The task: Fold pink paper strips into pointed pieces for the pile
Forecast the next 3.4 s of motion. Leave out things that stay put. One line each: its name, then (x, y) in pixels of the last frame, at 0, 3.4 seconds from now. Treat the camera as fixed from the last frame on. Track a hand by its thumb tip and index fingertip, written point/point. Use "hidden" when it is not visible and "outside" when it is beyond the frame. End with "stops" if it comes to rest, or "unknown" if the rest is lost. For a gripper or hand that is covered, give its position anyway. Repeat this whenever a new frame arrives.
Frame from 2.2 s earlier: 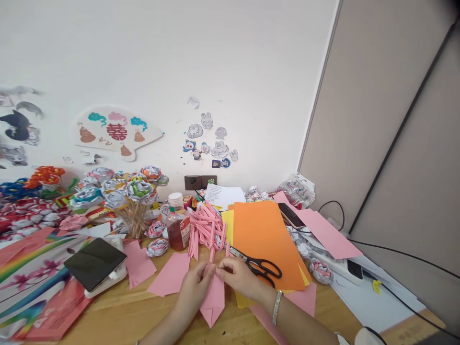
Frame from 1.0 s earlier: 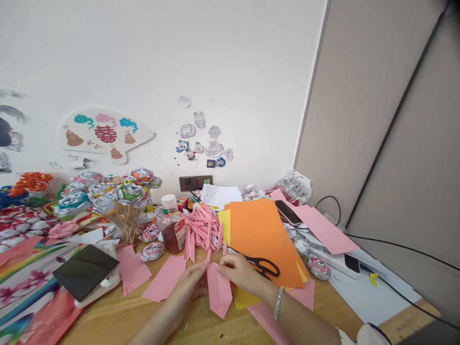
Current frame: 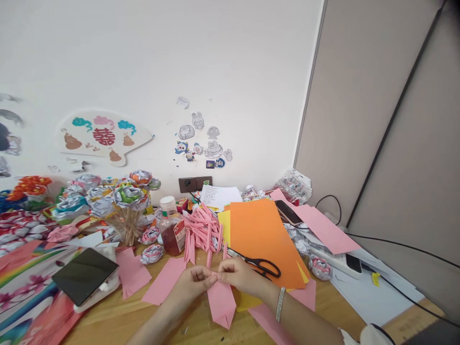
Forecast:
right hand: (215, 276)/(226, 281) (221, 274)/(234, 276)

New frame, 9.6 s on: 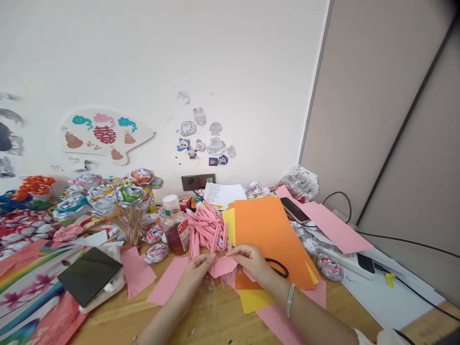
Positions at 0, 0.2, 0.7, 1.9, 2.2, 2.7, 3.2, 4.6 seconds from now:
pink folded paper piece: (223, 265) (224, 270) (223, 273) (225, 268) (225, 269) (225, 270) (225, 279) (224, 275)
left hand: (218, 253)/(219, 264) (222, 258)/(221, 266) (224, 264)/(221, 268) (221, 261)/(222, 262) (222, 262)/(223, 263) (222, 262)/(223, 264) (226, 268)/(222, 281) (221, 263)/(215, 279)
right hand: (233, 255)/(227, 257) (231, 259)/(225, 261) (227, 264)/(224, 267) (229, 259)/(231, 266) (229, 259)/(231, 267) (228, 264)/(229, 267) (226, 270)/(228, 274) (231, 264)/(226, 267)

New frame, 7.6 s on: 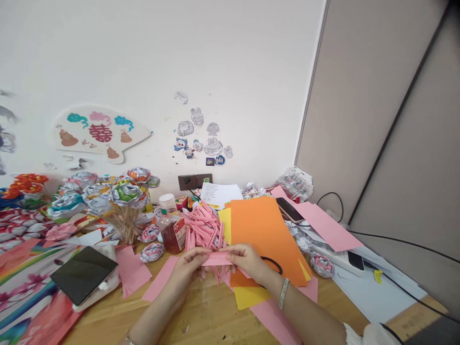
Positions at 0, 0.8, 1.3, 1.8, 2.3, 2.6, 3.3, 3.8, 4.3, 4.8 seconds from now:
pink folded paper piece: (217, 259) (218, 265) (219, 266) (219, 268) (222, 269) (221, 268) (222, 270) (219, 266) (220, 266) (219, 271)
left hand: (210, 254)/(211, 253) (219, 261)/(217, 267) (220, 260)/(215, 271) (221, 262)/(214, 275) (219, 261)/(217, 276) (218, 261)/(217, 274) (221, 267)/(218, 274) (219, 263)/(220, 263) (216, 258)/(217, 266) (224, 267)/(221, 268)
right hand: (226, 256)/(217, 250) (223, 263)/(219, 263) (224, 263)/(223, 268) (223, 265)/(226, 271) (226, 264)/(230, 270) (228, 261)/(227, 268) (226, 266)/(225, 270) (225, 265)/(222, 264) (225, 264)/(221, 263) (222, 267)/(226, 276)

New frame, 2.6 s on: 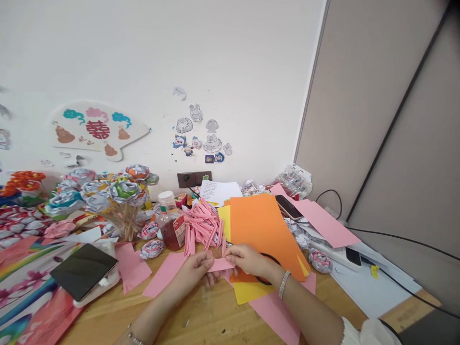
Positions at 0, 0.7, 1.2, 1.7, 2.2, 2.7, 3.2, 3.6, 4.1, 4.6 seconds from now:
left hand: (218, 257)/(216, 271) (220, 264)/(218, 270) (219, 260)/(219, 259) (215, 255)/(217, 262) (224, 264)/(221, 265) (221, 260)/(220, 261) (221, 257)/(218, 268) (224, 261)/(224, 277) (220, 255)/(220, 269) (222, 258)/(221, 268)
right hand: (228, 257)/(226, 265) (226, 262)/(225, 266) (224, 261)/(222, 260) (224, 260)/(220, 259) (222, 263)/(226, 272) (221, 270)/(223, 271) (221, 259)/(222, 265) (221, 256)/(225, 270) (218, 264)/(225, 272) (221, 263)/(221, 268)

